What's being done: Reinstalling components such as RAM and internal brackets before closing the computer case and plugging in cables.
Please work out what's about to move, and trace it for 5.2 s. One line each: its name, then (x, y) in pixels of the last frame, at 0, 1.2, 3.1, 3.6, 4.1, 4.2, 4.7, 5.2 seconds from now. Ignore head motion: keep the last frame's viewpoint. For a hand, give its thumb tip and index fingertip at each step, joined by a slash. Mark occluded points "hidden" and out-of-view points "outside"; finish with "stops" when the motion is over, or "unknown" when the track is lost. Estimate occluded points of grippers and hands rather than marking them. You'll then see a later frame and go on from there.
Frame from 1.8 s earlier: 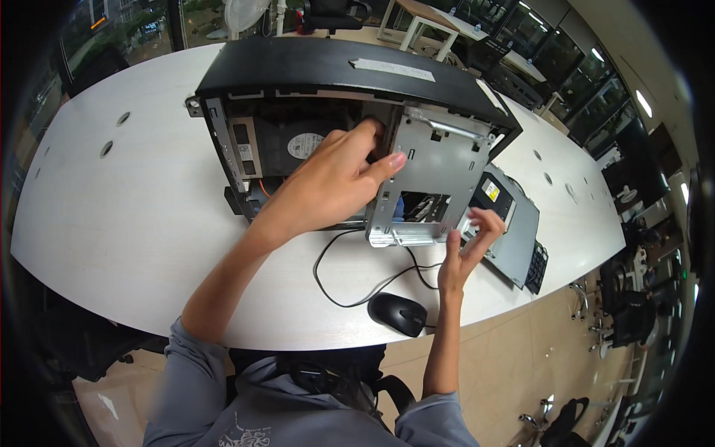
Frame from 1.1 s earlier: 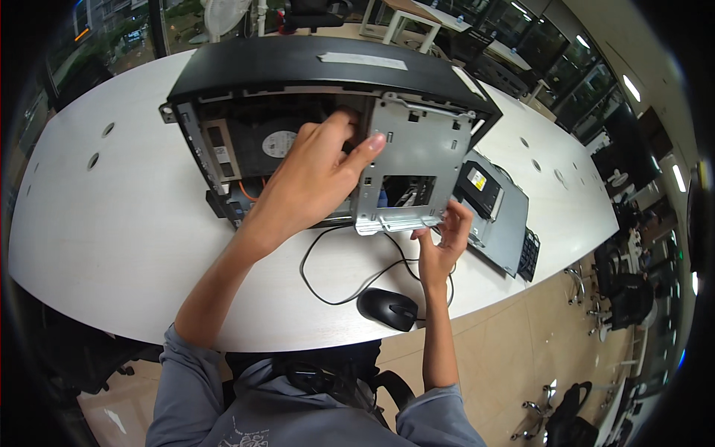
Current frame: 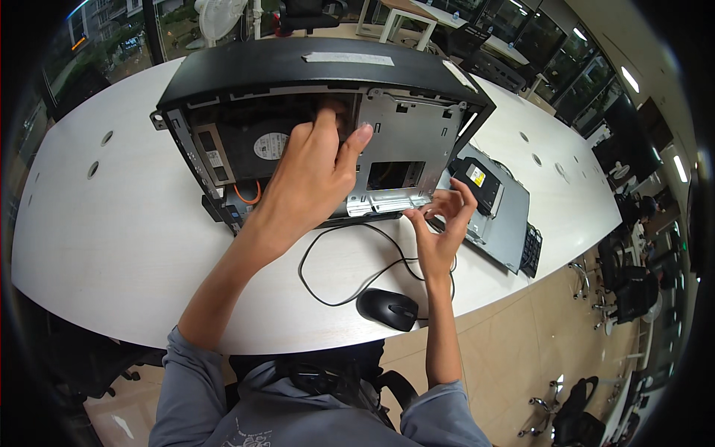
silver metal drive bracket: (403, 151) (402, 148) (399, 139) stops
left hand: (364, 130)/(339, 132) (364, 130)/(344, 126) (360, 127)/(338, 123) (359, 111)/(330, 137) (368, 103)/(335, 142) (369, 104)/(336, 144) (356, 112)/(340, 127) (369, 125)/(341, 139)
right hand: (403, 208)/(452, 179) (408, 207)/(418, 153) (402, 179)/(418, 157) (416, 166)/(415, 151) (418, 160)/(412, 151) (424, 157)/(416, 152) (439, 114)/(441, 113) (456, 130)/(451, 118)

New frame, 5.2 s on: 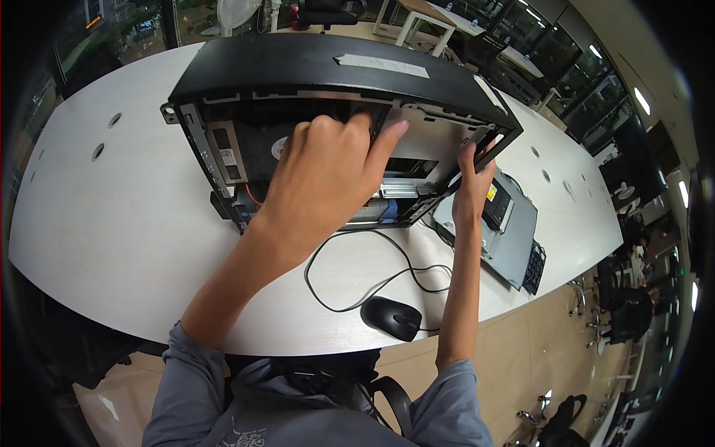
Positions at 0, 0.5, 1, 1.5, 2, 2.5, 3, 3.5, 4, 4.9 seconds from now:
black optical drive with yellow label: (497, 202) (488, 193) (485, 192) (511, 234) (428, 247) (408, 170) (410, 159) (411, 156) (411, 152) (419, 153)
left hand: (390, 131)/(359, 143) (420, 212)/(379, 235) (327, 278)/(303, 288) (342, 284)/(337, 268) (357, 232)/(336, 254) (343, 151)/(320, 186) (341, 142)/(328, 165) (345, 144)/(331, 138) (345, 137)/(326, 142) (354, 132)/(334, 146)
right hand: (473, 141)/(468, 129) (492, 196)/(507, 185) (479, 219)/(500, 178) (497, 259)/(533, 229) (411, 271)/(461, 251) (386, 211)/(429, 162) (390, 201)/(494, 156) (402, 183)/(452, 145) (413, 179)/(438, 143) (439, 164)/(459, 133)

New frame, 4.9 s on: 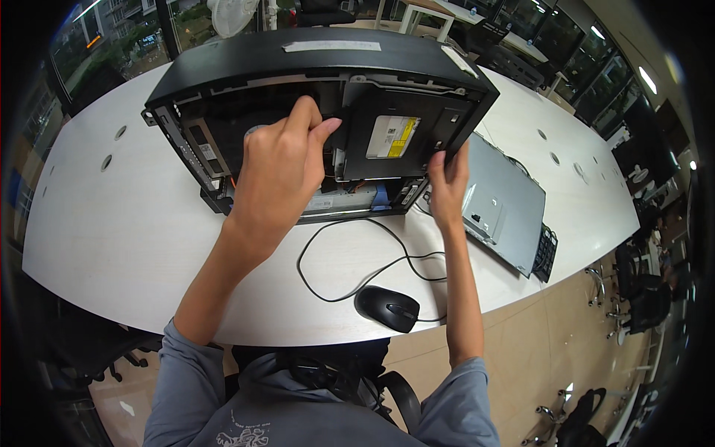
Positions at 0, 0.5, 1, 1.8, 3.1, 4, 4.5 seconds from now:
computer case side panel: (500, 205) (500, 205) (500, 205) (500, 205) (492, 196) (520, 315) (373, 406)
left hand: (332, 120)/(315, 135) (345, 134)/(317, 139) (354, 143)/(327, 142) (333, 160)/(316, 155) (277, 245)/(266, 248) (444, 324)/(481, 325) (385, 358)/(399, 357)
right hand: (429, 147)/(450, 115) (421, 115)/(484, 68) (455, 107)/(486, 72) (515, 154)/(490, 113) (513, 240)/(516, 209) (556, 368)/(562, 350) (546, 382)/(560, 356)

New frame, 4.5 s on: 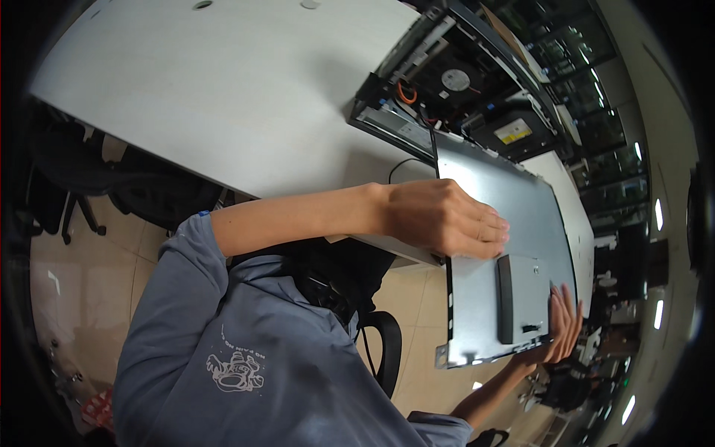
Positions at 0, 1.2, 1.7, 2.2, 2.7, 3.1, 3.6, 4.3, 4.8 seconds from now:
computer case side panel: (508, 251) (463, 122) (460, 128) (458, 133) (453, 135) (456, 121) (438, 117) (447, 126) (447, 123)
left hand: (480, 246)/(493, 245) (418, 115)/(407, 96) (410, 120)/(403, 98) (378, 107)/(383, 76) (372, 107)/(377, 92) (375, 92)/(373, 80) (348, 91)/(346, 75) (360, 96)/(359, 81) (374, 90)/(370, 76)
right hand: (552, 310)/(561, 294) (533, 166)/(548, 166) (528, 172)/(541, 175) (525, 178)/(541, 178) (521, 185)/(535, 182) (523, 169)/(534, 171) (532, 171)/(548, 171) (521, 181)/(538, 178) (519, 170)/(534, 172)

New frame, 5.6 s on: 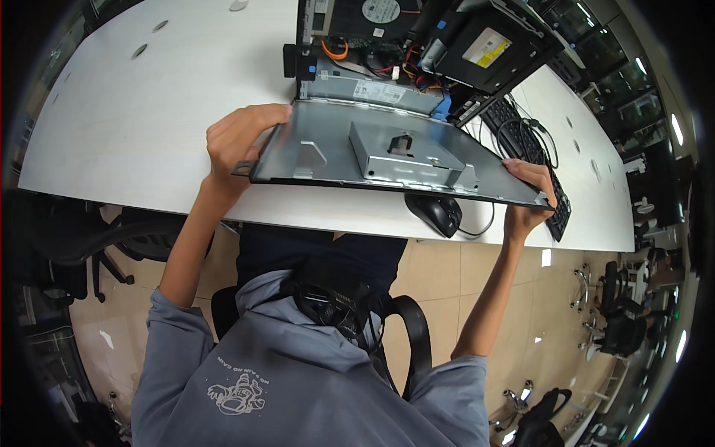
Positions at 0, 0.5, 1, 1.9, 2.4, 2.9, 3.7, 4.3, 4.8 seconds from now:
computer case side panel: (391, 154) (410, 65) (410, 48) (412, 54) (380, 62) (380, 62) (417, 49) (399, 32) (421, 25)
black desktop computer case: (413, 50) (413, 50) (413, 50) (413, 50) (413, 50) (413, 50) (410, 11) outside outside
left hand: (280, 118)/(283, 112) (299, 70)/(273, 40) (326, 45)/outside (299, 45)/(307, 0) (228, 49)/(239, 53) (236, 52)/(248, 57) (310, 8)/outside outside outside
right hand: (508, 167)/(514, 166) (512, 106)/(552, 109) (519, 73)/(524, 54) (509, 89)/(509, 73) (533, 109)/(526, 108) (493, 110)/(497, 107) (550, 63)/(537, 63) outside outside

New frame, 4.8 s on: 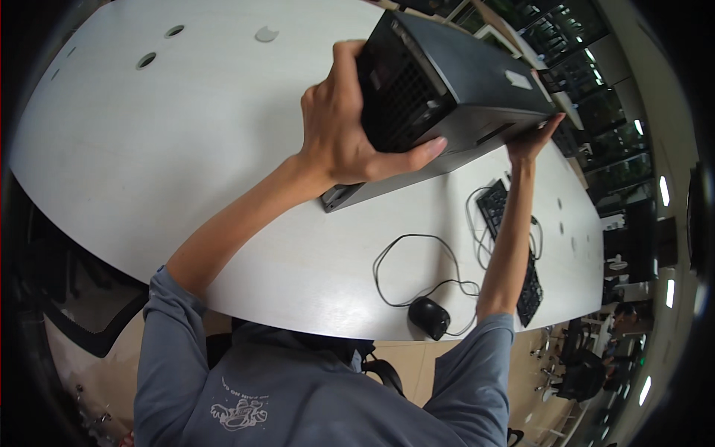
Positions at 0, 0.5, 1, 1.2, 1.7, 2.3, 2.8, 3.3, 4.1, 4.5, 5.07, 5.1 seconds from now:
computer case side panel: (464, 143) (456, 155) (447, 167) (447, 167) (447, 167) (447, 167) (447, 167) hidden hidden hidden hidden hidden
black desktop computer case: (441, 98) (479, 138) (429, 154) stops
black power cable: (534, 232) (534, 232) (534, 232) (534, 232) (519, 241) (521, 271) (490, 353) (380, 364) (358, 325) (360, 320) stops
left hand: (436, 142)/(382, 56) (479, 209)/(435, 103) (320, 130)/(316, 127) (307, 129)/(304, 134) (304, 141)/(303, 145) (301, 135)/(299, 138) (435, 296)/(455, 288) (273, 279)/(308, 319) (337, 231)/(317, 232) stops
right hand: (562, 113)/(532, 84) (562, 104)/(525, 88) (487, 272)/(495, 258) (483, 285)/(491, 277) (511, 239)/(516, 237) (528, 281)/(515, 275) (430, 336)/(432, 334) (383, 313)/(390, 301) (405, 293)/(416, 285) (404, 291)/(412, 286) (392, 302)/(402, 294) (391, 303)/(401, 294)

